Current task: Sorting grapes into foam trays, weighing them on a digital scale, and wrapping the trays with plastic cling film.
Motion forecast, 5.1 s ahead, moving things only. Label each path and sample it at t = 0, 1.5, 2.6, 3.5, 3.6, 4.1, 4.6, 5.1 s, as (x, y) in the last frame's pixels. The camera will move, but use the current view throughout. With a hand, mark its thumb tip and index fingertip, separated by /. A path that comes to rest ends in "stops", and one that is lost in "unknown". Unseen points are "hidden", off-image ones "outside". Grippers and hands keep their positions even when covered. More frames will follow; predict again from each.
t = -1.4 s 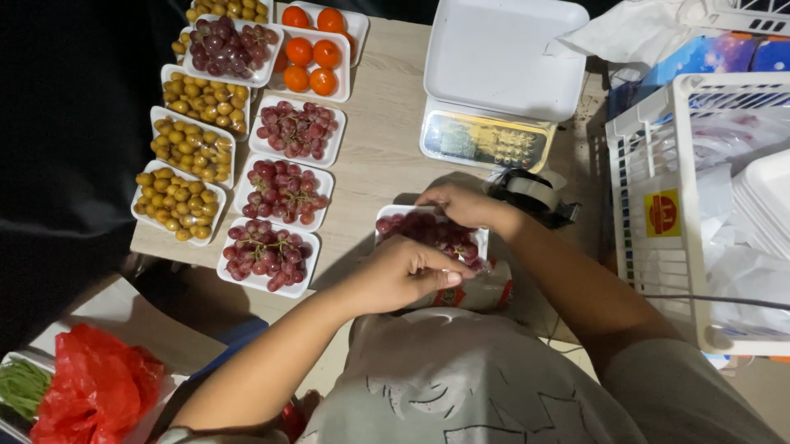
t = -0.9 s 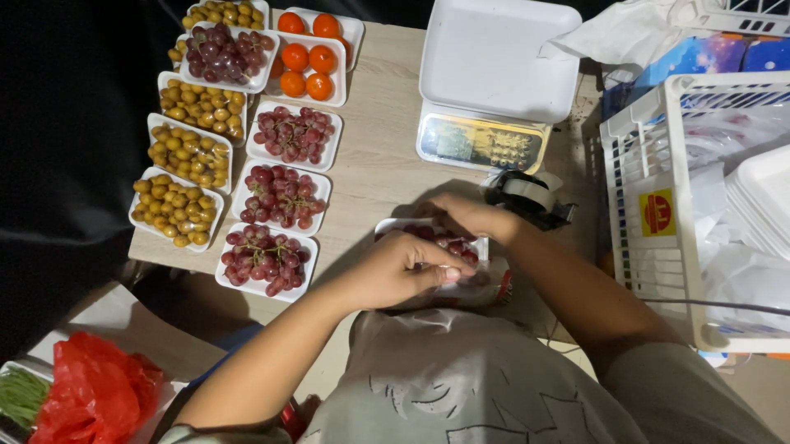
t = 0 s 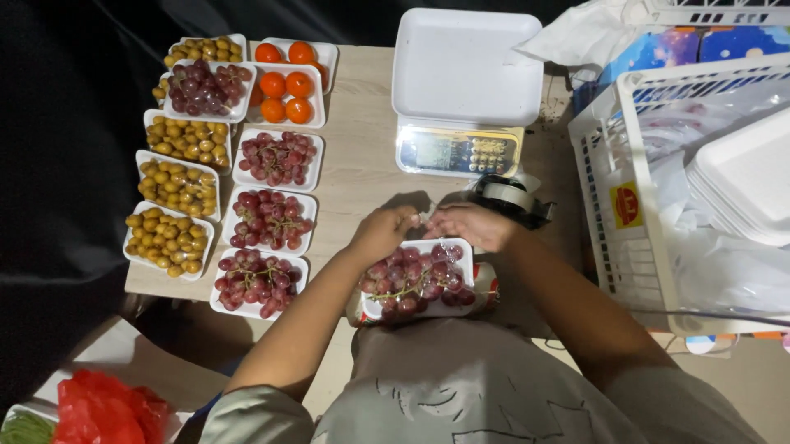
left hand: (416, 220)/(420, 219) (417, 228)/(417, 230) (361, 214)/(368, 218) (365, 202)/(375, 217) (362, 202)/(376, 214) (370, 194)/(370, 205) (367, 250)/(370, 254) (375, 255)/(382, 232)
right hand: (437, 211)/(428, 223) (438, 232)/(441, 241) (446, 227)/(449, 242) (455, 212)/(455, 223) (453, 208)/(452, 222) (465, 206)/(462, 221) (450, 242)/(452, 247) (464, 246)/(473, 272)

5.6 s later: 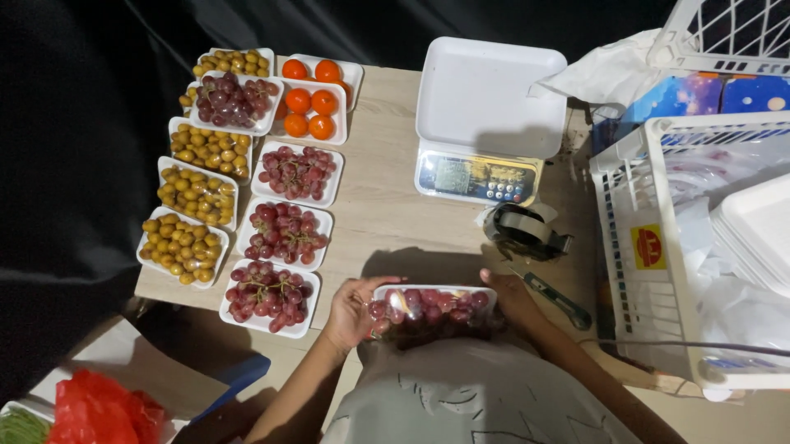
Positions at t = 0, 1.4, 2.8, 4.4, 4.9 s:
foam tray of red grapes: (432, 310) (429, 305) (431, 315) (431, 330) (430, 335)
roll of cling film: hidden (433, 249) (425, 272) stops
blue-green utility knife: (558, 300) (558, 300) (558, 300) (558, 300) (525, 284)
left hand: (364, 275)/(400, 273) (377, 254)/(395, 290) (385, 279)/(417, 293) (392, 291)/(421, 308) (393, 293)/(421, 310)
right hand: (482, 273)/(483, 298) (478, 242)/(477, 253) (515, 258)/(442, 277) (517, 274)/(518, 265) (544, 296)/(535, 282)

